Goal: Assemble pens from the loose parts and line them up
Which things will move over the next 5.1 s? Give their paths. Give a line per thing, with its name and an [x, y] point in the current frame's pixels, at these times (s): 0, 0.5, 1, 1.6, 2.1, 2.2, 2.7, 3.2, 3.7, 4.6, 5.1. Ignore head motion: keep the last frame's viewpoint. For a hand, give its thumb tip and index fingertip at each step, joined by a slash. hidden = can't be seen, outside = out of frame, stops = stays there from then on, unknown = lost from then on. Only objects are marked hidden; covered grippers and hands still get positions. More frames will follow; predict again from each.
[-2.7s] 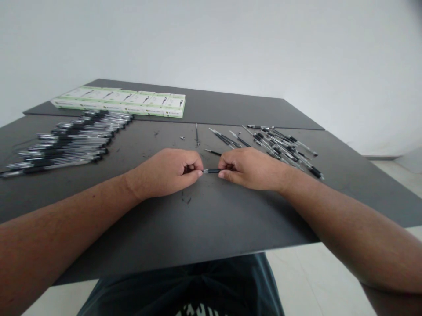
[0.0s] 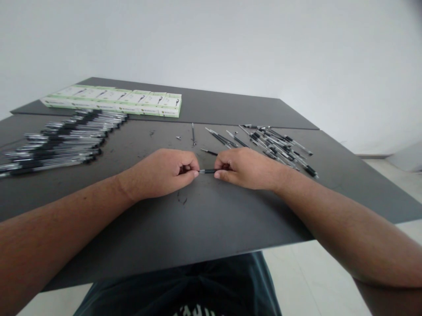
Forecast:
clear pen with black grip: [210, 171] [209, 171] [211, 171] [242, 129] [253, 124] [252, 125] [271, 144] [274, 155] [273, 156] [270, 159] [269, 160]
left hand: [193, 174]/[192, 175] [194, 174]/[193, 175] [194, 174]/[192, 176] [195, 169]/[199, 160] [194, 171]/[197, 165] [194, 172]/[197, 165] [196, 172]/[198, 169] [197, 172]/[197, 170] stops
right hand: [215, 174]/[216, 175] [214, 174]/[214, 176] [215, 175]/[215, 176] [236, 137]/[239, 140] [250, 132]/[250, 133] [251, 133]/[252, 136] [263, 150]/[268, 152] [266, 161]/[271, 164] stops

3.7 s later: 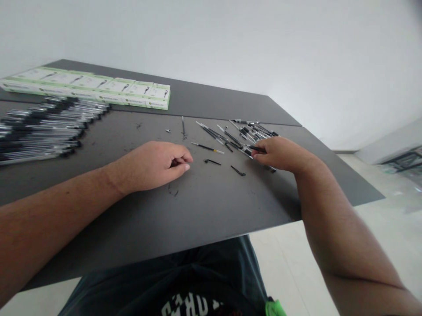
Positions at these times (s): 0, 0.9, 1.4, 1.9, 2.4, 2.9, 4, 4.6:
clear pen with black grip: [260, 150] [257, 153] [256, 154] [256, 153] [226, 136] [203, 139] [207, 148] [205, 154]
left hand: [187, 167]/[187, 165] [187, 168]/[188, 166] [187, 168]/[187, 166] [188, 168]/[188, 167] [197, 161]/[206, 153] [199, 158]/[200, 159] [186, 149]/[187, 148] [190, 156]/[191, 154]
right hand: [253, 155]/[258, 159] [252, 156]/[256, 158] [253, 157]/[255, 159] [253, 158]/[254, 159] [224, 155]/[223, 153] [197, 163]/[204, 159] [208, 148]/[209, 161] [205, 155]/[205, 166]

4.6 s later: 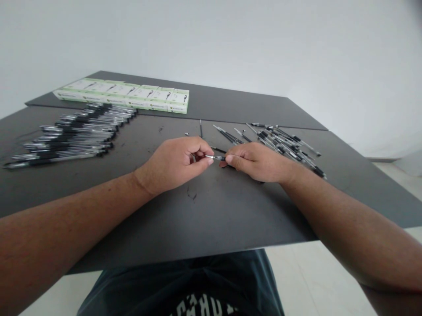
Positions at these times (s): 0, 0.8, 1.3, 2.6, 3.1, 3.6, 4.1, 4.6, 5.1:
right hand: [224, 159]/[223, 169] [222, 164]/[228, 174] [224, 163]/[219, 165] [225, 162]/[223, 164] [224, 166]/[223, 163] [224, 164]/[223, 167] [224, 168]/[222, 168] [225, 161]/[221, 162] [225, 164]/[223, 162]

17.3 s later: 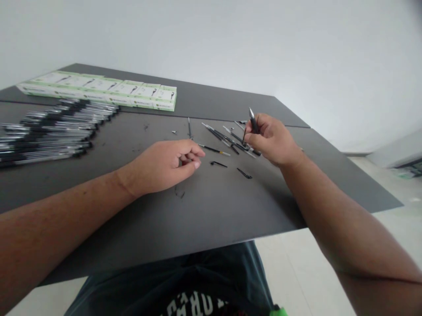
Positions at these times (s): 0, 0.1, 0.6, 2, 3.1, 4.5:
clear pen with black grip: [255, 127] [247, 131] [232, 149] [222, 158] [216, 161] [210, 152]
silver cone pen tip: [251, 112] [243, 117] [223, 137] hidden hidden hidden
clear pen cap with black clip: [245, 134] [235, 142] [212, 157] [205, 157] [203, 160] [187, 152]
left hand: [198, 165]/[202, 157] [201, 167]/[206, 156] [205, 166]/[207, 156] [201, 161]/[199, 157] [202, 166]/[204, 161] [193, 155]/[193, 152]
right hand: [245, 138]/[247, 134] [234, 144]/[238, 138] [217, 161]/[221, 157] [223, 159]/[215, 159] [219, 163]/[211, 165] [226, 155]/[224, 154]

